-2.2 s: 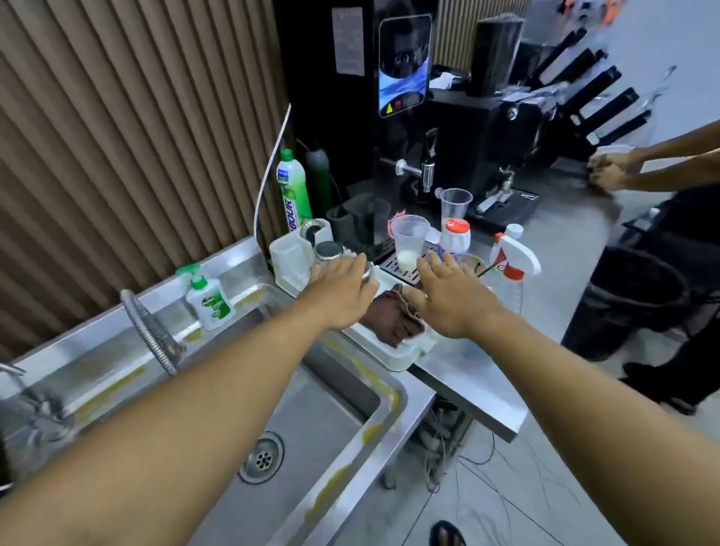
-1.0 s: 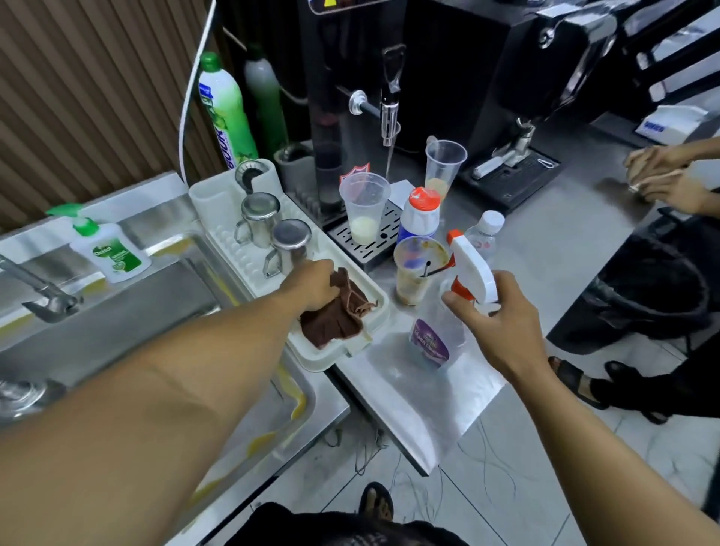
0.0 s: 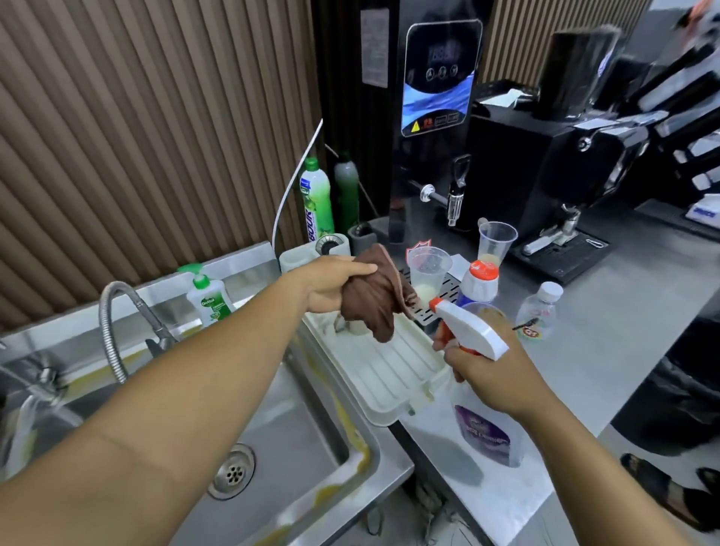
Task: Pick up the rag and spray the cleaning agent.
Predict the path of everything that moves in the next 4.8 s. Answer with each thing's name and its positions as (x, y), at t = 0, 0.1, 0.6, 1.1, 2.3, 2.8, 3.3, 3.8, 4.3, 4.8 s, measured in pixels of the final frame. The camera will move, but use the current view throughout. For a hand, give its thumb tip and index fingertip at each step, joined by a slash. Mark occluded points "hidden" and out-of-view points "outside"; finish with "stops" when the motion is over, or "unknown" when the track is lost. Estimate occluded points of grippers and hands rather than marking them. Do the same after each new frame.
brown cleaning rag: (374, 293) (371, 292) (351, 297) (351, 282) (371, 263) (370, 270) (374, 272) (391, 269) (411, 274) (414, 290)
clear spray bottle with white trigger head: (481, 394) (475, 397) (452, 400) (448, 388) (481, 394) (462, 383) (470, 371) (487, 381) (498, 385) (509, 376)
left hand: (375, 271)/(380, 273) (371, 265)/(380, 270) (355, 263)/(366, 273) (357, 245)/(370, 263) (370, 225)/(385, 244) (374, 232)/(391, 249) (379, 235)/(396, 244) (394, 233)/(408, 247) (412, 238)/(423, 252) (410, 255)/(427, 267)
right hand: (450, 356)/(440, 347) (433, 358)/(425, 352) (407, 352)/(406, 354) (404, 345)/(403, 344) (443, 350)/(444, 352) (418, 343)/(416, 342) (431, 320)/(432, 319) (449, 330)/(449, 333) (464, 338)/(465, 338) (507, 343)/(509, 332)

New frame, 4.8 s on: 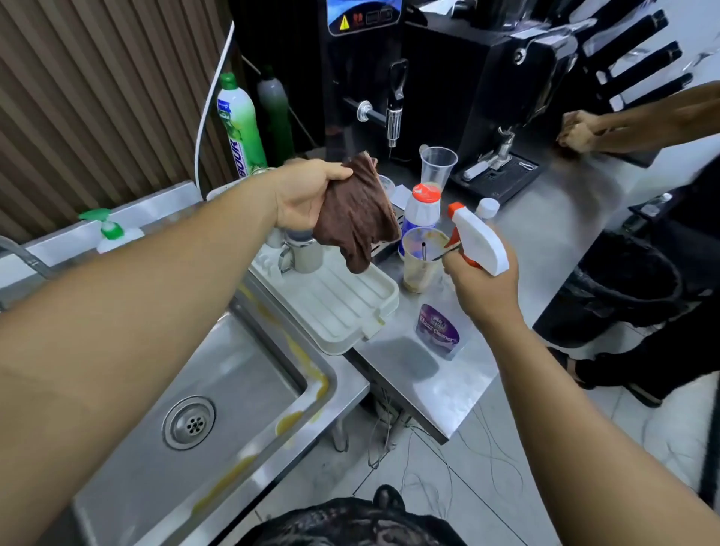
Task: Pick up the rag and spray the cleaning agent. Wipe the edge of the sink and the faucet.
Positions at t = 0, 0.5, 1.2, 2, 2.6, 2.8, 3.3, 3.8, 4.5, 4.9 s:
brown cleaning rag: (356, 212) (324, 241) (301, 259) (28, 398) outside outside outside outside outside outside
flexible metal hose faucet: (13, 248) (13, 248) (13, 248) (13, 248) (13, 248) (13, 248) outside (55, 217) (85, 217) (85, 217)
left hand: (350, 176)/(368, 189) (316, 208)/(331, 209) (291, 218)/(308, 218) outside/(18, 360) outside outside outside outside outside outside
right hand: (449, 255)/(451, 245) (448, 250)/(457, 244) (476, 305)/(506, 291) (37, 328)/(29, 324) outside outside outside (64, 218)/(101, 260) (80, 238)/(100, 263) (65, 274)/(84, 274)

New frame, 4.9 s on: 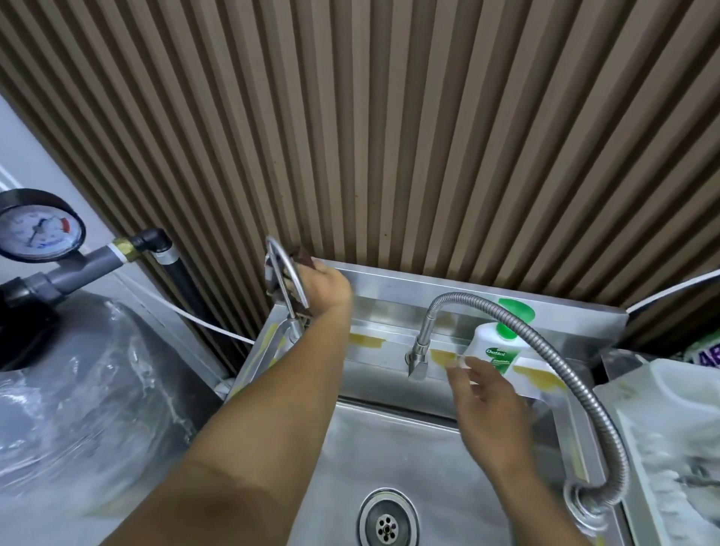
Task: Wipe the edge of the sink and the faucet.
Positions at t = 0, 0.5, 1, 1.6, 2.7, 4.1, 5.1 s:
brown cleaning rag: (295, 274) (284, 276) (369, 279) (402, 280) (314, 279) (355, 310) (364, 342)
flexible metal hose faucet: (540, 343) (531, 332) (532, 336) (548, 344) (542, 336) (545, 339) (540, 335)
left hand: (308, 261)/(286, 262) (304, 264)/(277, 261) (393, 304)/(388, 275) (416, 325)/(425, 295) (335, 277)/(321, 267) (357, 294)/(361, 294) (380, 374)/(377, 349)
right hand: (454, 363)/(458, 359) (411, 356)/(418, 354) stops

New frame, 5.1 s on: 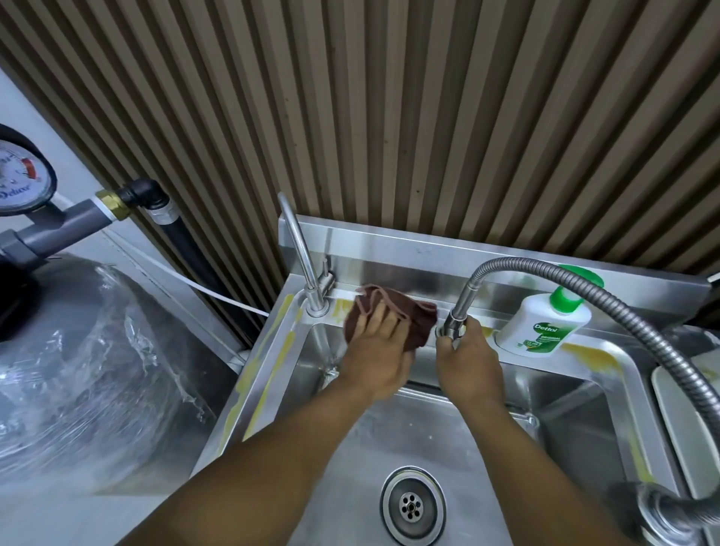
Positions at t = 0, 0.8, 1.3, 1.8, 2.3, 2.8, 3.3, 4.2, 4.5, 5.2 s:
brown cleaning rag: (389, 315) (401, 324) (375, 313) (356, 322) (405, 318) (359, 307) (390, 323) (400, 315) (345, 300) (355, 312)
left hand: (408, 350)/(403, 323) (404, 357)/(422, 324) (387, 336)/(389, 294) (356, 356)/(369, 311) (423, 350)/(431, 318) (376, 333)/(374, 288) (390, 351)/(411, 322) (408, 340)/(424, 305) (353, 328)/(355, 283) (361, 340)/(369, 293)

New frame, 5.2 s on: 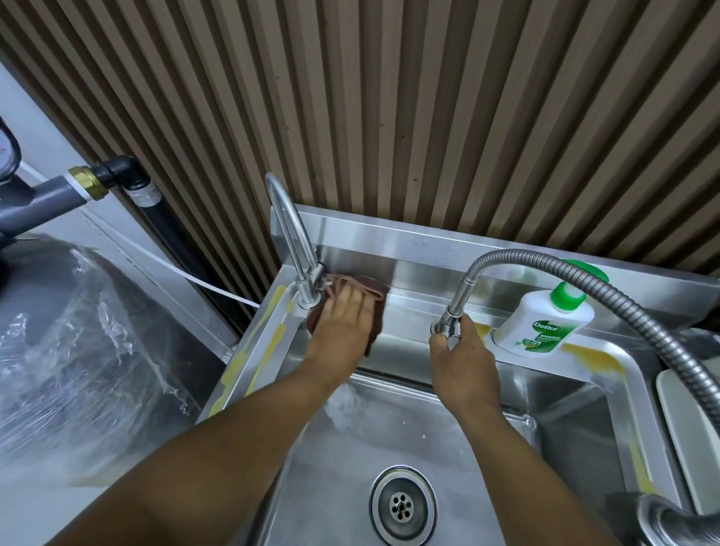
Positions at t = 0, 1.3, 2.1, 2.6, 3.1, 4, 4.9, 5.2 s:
brown cleaning rag: (349, 306) (375, 334) (388, 355) (372, 355) (342, 350) (377, 241) (378, 301) (409, 312)
flexible metal hose faucet: (619, 302) (614, 297) (614, 292) (605, 287) (602, 285) (611, 298) (617, 304) (616, 301)
left hand: (354, 335)/(363, 286) (379, 366)/(397, 325) (371, 354)/(377, 337) (354, 353)/(365, 334) (334, 340)/(335, 324) (416, 285)/(391, 226) (366, 338)/(385, 299) (401, 367)/(421, 321)

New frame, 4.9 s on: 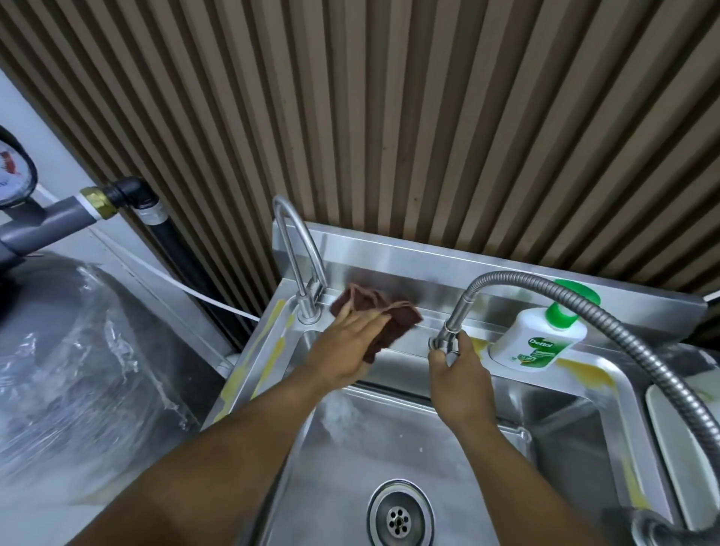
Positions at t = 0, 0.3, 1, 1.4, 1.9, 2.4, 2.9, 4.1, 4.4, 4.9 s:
brown cleaning rag: (377, 315) (407, 326) (370, 341) (261, 344) (268, 330) (283, 310) (272, 333) (286, 329) (234, 443) (237, 424)
flexible metal hose faucet: (608, 323) (607, 320) (592, 307) (492, 286) stops
left hand: (365, 352)/(383, 313) (399, 380)/(419, 336) (372, 372)/(391, 355) (250, 315)/(266, 311) (310, 370)/(286, 319) (328, 360)/(289, 299) (292, 354)/(285, 338) (296, 358)/(284, 314) (240, 494)/(227, 443) (258, 453)/(240, 401)
right hand: (439, 347)/(447, 331) (438, 351)/(450, 330) (436, 346)/(444, 333) (353, 359)/(376, 319) (338, 374)/(361, 316) (350, 391)/(359, 317) (346, 391)/(358, 320) (353, 390)/(358, 321) stops

